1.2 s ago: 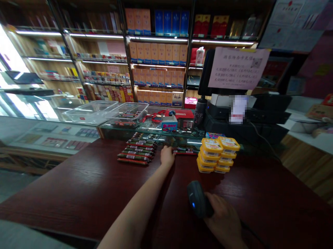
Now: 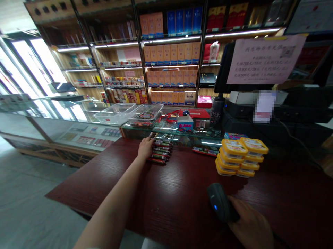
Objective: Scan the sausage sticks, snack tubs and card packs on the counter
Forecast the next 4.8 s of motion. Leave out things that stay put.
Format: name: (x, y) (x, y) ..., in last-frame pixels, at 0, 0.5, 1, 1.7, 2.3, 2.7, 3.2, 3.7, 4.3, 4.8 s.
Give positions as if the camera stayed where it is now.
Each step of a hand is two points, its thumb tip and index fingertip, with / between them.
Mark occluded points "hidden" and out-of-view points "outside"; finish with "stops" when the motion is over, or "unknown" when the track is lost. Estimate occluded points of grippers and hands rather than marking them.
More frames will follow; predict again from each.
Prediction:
green-wrapped sausage stick: hidden (159, 141) (187, 158) (186, 160) (186, 159) (194, 158) (202, 153) (205, 154) stops
left hand: (153, 145)/(157, 142) (153, 144)/(156, 140) (180, 167)/(183, 161) (180, 168)/(182, 163) (179, 168)/(182, 162) (184, 163)/(188, 159) (195, 154)/(193, 149) (196, 154)/(196, 149) (149, 157)/(153, 153) (146, 158)/(149, 154)
right hand: (230, 213)/(226, 200) (230, 211)/(225, 200) (228, 211)/(223, 198) (214, 213)/(211, 203) (227, 211)/(223, 200) (229, 208)/(225, 196) (232, 210)/(224, 196) (231, 209)/(224, 196) (231, 210)/(226, 199) (231, 210)/(226, 199)

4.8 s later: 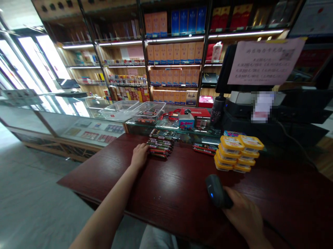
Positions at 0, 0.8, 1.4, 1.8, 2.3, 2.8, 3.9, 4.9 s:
red-wrapped sausage stick: (157, 151) (188, 153) (187, 154) (188, 155) (202, 154) (203, 153) (206, 156) (206, 156)
left hand: (148, 152)/(151, 148) (182, 163)/(184, 157) (182, 164)/(184, 158) (182, 164)/(184, 158) (193, 157)/(197, 154) (195, 153)/(195, 150) (228, 173)/(224, 158) (192, 159)/(195, 150)
right hand: (226, 200)/(222, 191) (217, 199)/(215, 190) (213, 201)/(210, 191) (226, 198)/(222, 188) (229, 198)/(222, 188) (230, 198)/(224, 186) (229, 199)/(224, 188) (232, 200)/(225, 189)

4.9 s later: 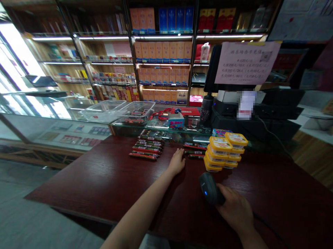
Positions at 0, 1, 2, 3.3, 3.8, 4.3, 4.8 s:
black handheld barcode scanner: (211, 189) (210, 190) (204, 189) (207, 190) stops
red-wrapped sausage stick: (143, 156) (154, 160) (172, 160) (190, 150) (192, 152) stops
left hand: (183, 160)/(186, 150) (147, 162)/(150, 158) (164, 169)/(167, 164) (182, 148)/(183, 146) (185, 156)/(181, 147) (189, 159)/(186, 146) (142, 153)/(146, 147)
right hand: (221, 198)/(214, 188) (219, 198)/(213, 188) (201, 201)/(200, 193) (216, 197)/(211, 187) (217, 197)/(211, 186) (217, 197)/(211, 187) (217, 199)/(212, 189)

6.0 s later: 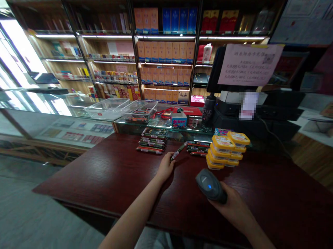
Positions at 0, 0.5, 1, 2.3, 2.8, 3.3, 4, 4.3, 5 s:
black handheld barcode scanner: (210, 185) (204, 185) (206, 183) (209, 184) (209, 183) (210, 185) (211, 186) (208, 185) (198, 188)
dark green-wrapped sausage stick: (178, 151) (181, 152) (180, 152) (191, 141) (197, 142) stops
red-wrapped sausage stick: (150, 151) (150, 151) (150, 151) (150, 151) (150, 151) (150, 151) (158, 150) (170, 151) (171, 154)
left hand: (174, 162)/(176, 156) (175, 162)/(177, 156) (175, 162)/(177, 155) (185, 143)/(184, 140) (186, 144)/(188, 139) (160, 148)/(163, 144) (154, 154)/(156, 151) (169, 158)/(170, 152) (169, 161)/(171, 156)
right hand: (212, 198)/(209, 188) (203, 197)/(199, 187) (206, 193)/(205, 185) (217, 191)/(213, 182) (217, 191)/(213, 182) (217, 192)/(214, 184) (218, 192)/(214, 184) (216, 193)/(211, 182) (195, 199)/(194, 191)

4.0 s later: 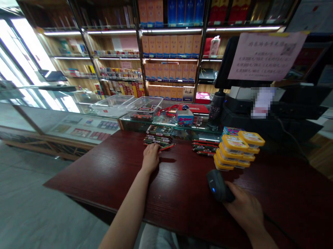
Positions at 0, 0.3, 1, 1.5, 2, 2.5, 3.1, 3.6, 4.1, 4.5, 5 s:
black handheld barcode scanner: (219, 187) (217, 186) (208, 190) (214, 186) (214, 186) (215, 186) (216, 185) (216, 187) stops
red-wrapped sausage stick: (164, 148) (178, 150) (178, 153) (179, 152) (197, 147) (203, 146) (204, 150) (205, 153) stops
red-wrapped sausage stick: hidden (157, 146) (157, 146) (157, 146) (157, 146) (157, 146) (157, 146) (157, 146) (157, 146) (159, 144) (179, 150)
left hand: (159, 152)/(162, 148) (175, 156)/(176, 150) (175, 160)/(176, 154) (175, 159)/(177, 154) (190, 152)/(193, 148) (196, 151)/(198, 144) (197, 152)/(200, 148) (180, 149)/(182, 145) (151, 145)/(155, 138) (151, 145)/(153, 142) (172, 158)/(173, 154)
right hand: (227, 194)/(223, 185) (225, 195)/(219, 183) (205, 201)/(202, 193) (224, 196)/(217, 187) (224, 194)/(217, 185) (226, 193)/(219, 183) (226, 193)/(220, 183) (227, 194)/(220, 185) (226, 195)/(220, 186) (226, 195)/(219, 186) (225, 198)/(217, 186)

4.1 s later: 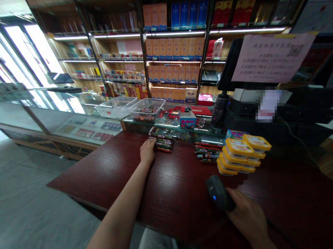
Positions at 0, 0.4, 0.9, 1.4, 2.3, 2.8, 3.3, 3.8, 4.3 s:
red-wrapped sausage stick: (163, 149) (161, 147) (181, 153) (181, 155) (186, 154) (211, 148) (209, 148) stops
left hand: (153, 147)/(158, 140) (153, 147)/(156, 144) (175, 160)/(176, 156) (176, 162)/(176, 158) (178, 161)/(179, 156) (201, 151)/(203, 146) (201, 152)/(199, 144) (166, 145)/(168, 144) (160, 136)/(162, 137)
right hand: (230, 201)/(224, 191) (230, 201)/(223, 191) (229, 205)/(221, 192) (212, 207)/(210, 197) (227, 200)/(220, 191) (227, 201)/(219, 191) (228, 202)/(220, 191) stops

